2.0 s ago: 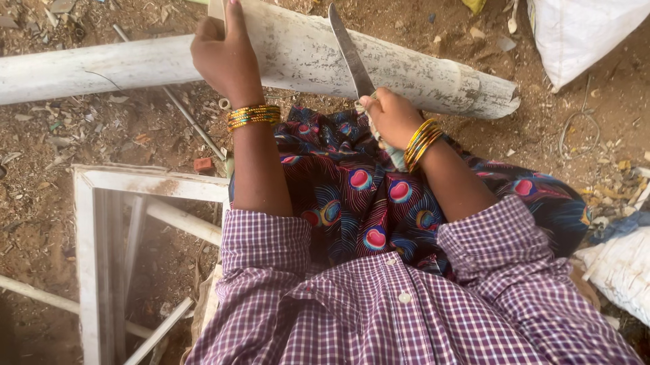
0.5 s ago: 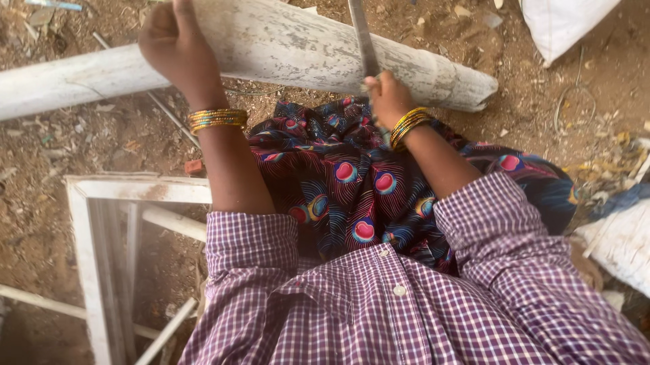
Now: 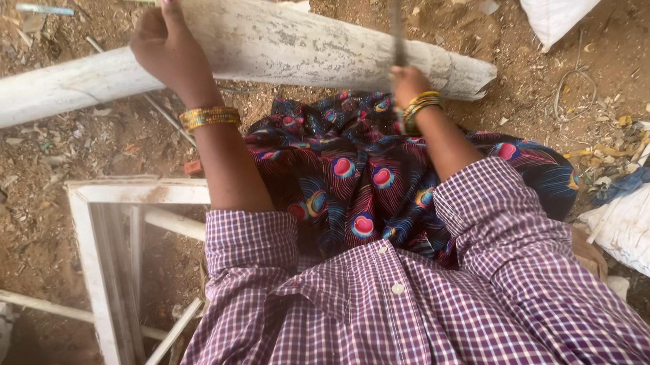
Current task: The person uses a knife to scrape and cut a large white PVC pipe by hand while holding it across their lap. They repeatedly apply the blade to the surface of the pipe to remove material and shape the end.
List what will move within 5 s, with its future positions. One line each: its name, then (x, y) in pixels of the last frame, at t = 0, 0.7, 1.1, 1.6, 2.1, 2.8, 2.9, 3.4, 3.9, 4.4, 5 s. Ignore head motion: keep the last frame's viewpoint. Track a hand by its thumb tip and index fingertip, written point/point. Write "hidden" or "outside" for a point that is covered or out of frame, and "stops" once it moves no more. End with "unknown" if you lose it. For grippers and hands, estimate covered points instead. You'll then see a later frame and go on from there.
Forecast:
large weathered white PVC pipe: (325, 51) (323, 50) (328, 48) (316, 52) (312, 52) (316, 53) (317, 52) (321, 61) (331, 54) (333, 54) (328, 52)
knife with cloth-wrapped handle: (399, 59) (380, 61) (428, 65) (420, 65) (398, 62) (353, 67) (390, 56) (381, 68) (383, 64) (350, 69) (346, 63)
left hand: outside/(181, 25) outside/(185, 6) (173, 1)/(189, 22) outside/(196, 23) (176, 3)/(189, 10) outside/(186, 11) (178, 1)/(192, 25) (183, 6)/(185, 44) (198, 2)/(201, 14) outside/(205, 25) outside/(209, 6)
right hand: (393, 69)/(393, 87) (374, 68)/(369, 84) (422, 66)/(419, 82) (411, 74)/(403, 76) (396, 65)/(397, 84) (357, 75)/(364, 87) (386, 66)/(385, 76) (364, 78)/(372, 90) (370, 74)/(376, 91) (353, 77)/(360, 92) (342, 79)/(351, 86)

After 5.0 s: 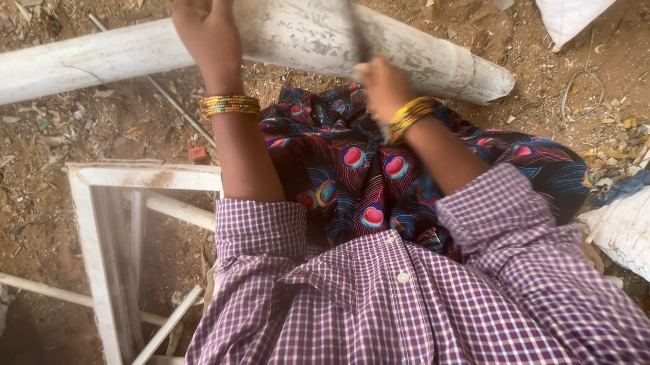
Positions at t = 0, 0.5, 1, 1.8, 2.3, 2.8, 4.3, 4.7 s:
large weathered white PVC pipe: (347, 41) (347, 45) (346, 45) (351, 48) (347, 60) (359, 10) (332, 8) (331, 9)
knife with cloth-wrapped handle: (364, 53) (384, 59) (397, 53) (372, 47) (463, 98) (486, 45) (386, 25) (395, 24)
left hand: outside outside/(224, 21) outside/(224, 22) outside/(229, 14) outside/(204, 28) outside/(199, 12) outside/(184, 19) outside/(187, 18)
right hand: (358, 69)/(367, 77) (383, 73)/(383, 86) (398, 64)/(402, 82) (378, 56)/(389, 64) (484, 66)/(464, 82) (487, 51)/(462, 56) (393, 32)/(390, 48) (400, 32)/(400, 49)

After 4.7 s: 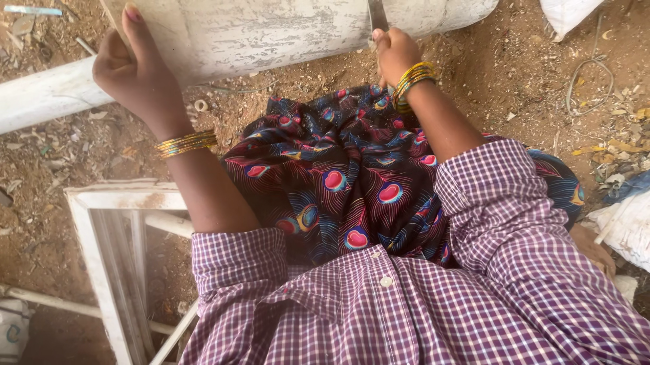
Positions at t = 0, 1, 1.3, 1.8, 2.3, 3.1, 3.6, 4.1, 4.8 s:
large weathered white PVC pipe: (303, 25) (304, 29) (304, 25) (306, 26) (307, 28) (305, 35) (320, 22) (325, 23) (326, 29)
knife with cloth-wrapped handle: (380, 24) (379, 19) (373, 17) (355, 19) (330, 40) (362, 47) (368, 35) (365, 29) (342, 35)
left hand: (124, 11)/(150, 56) (136, 12)/(158, 48) (141, 12)/(159, 60) (145, 15)/(163, 58) (143, 14)/(161, 57) (154, 31)/(152, 54) (155, 13)/(165, 23) (152, 6)/(171, 36) (154, 12)/(173, 27)
right hand: (386, 33)/(388, 49) (381, 32)/(378, 34) (365, 40)/(369, 48) (356, 36)/(362, 55) (341, 50)/(348, 65) (366, 52)/(376, 56) (362, 46)/(368, 59) (360, 43)/(361, 61) (335, 41)/(344, 44)

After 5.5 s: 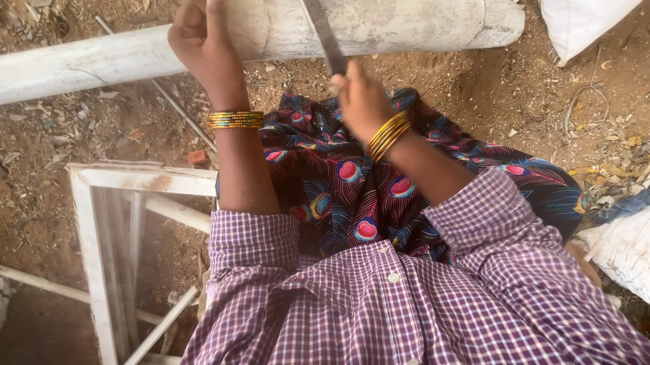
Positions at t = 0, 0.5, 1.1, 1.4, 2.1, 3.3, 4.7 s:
knife with cloth-wrapped handle: (336, 63) (368, 42) (379, 36) (372, 36) (334, 52) (363, 37) (407, 29)
left hand: outside/(226, 15) outside/(218, 29) outside/(219, 31) outside/(222, 23) outside outside/(224, 22) outside/(214, 39)
right hand: (344, 68)/(354, 72) (362, 59)/(372, 60) (375, 45)/(378, 55) (363, 46)/(370, 53) (338, 74)/(346, 71) (349, 52)/(357, 61) (407, 51)/(411, 48)

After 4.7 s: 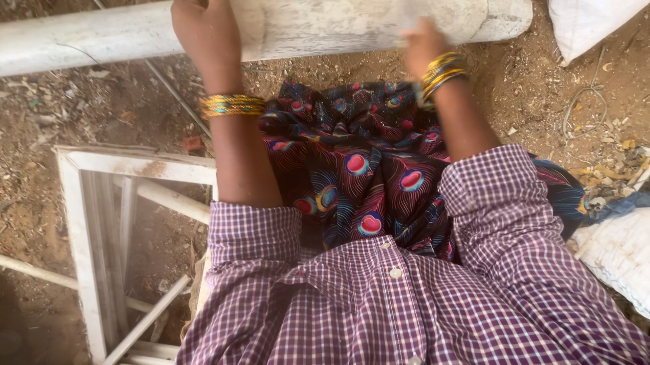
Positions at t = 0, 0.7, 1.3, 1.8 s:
knife with cloth-wrapped handle: (409, 20) (385, 48) (377, 45) (387, 36)
left hand: outside/(211, 22) outside outside/(184, 7) outside/(191, 11)
right hand: (409, 43)/(412, 40) (396, 55)/(403, 60) (387, 57)/(390, 57) (391, 47)/(396, 48)

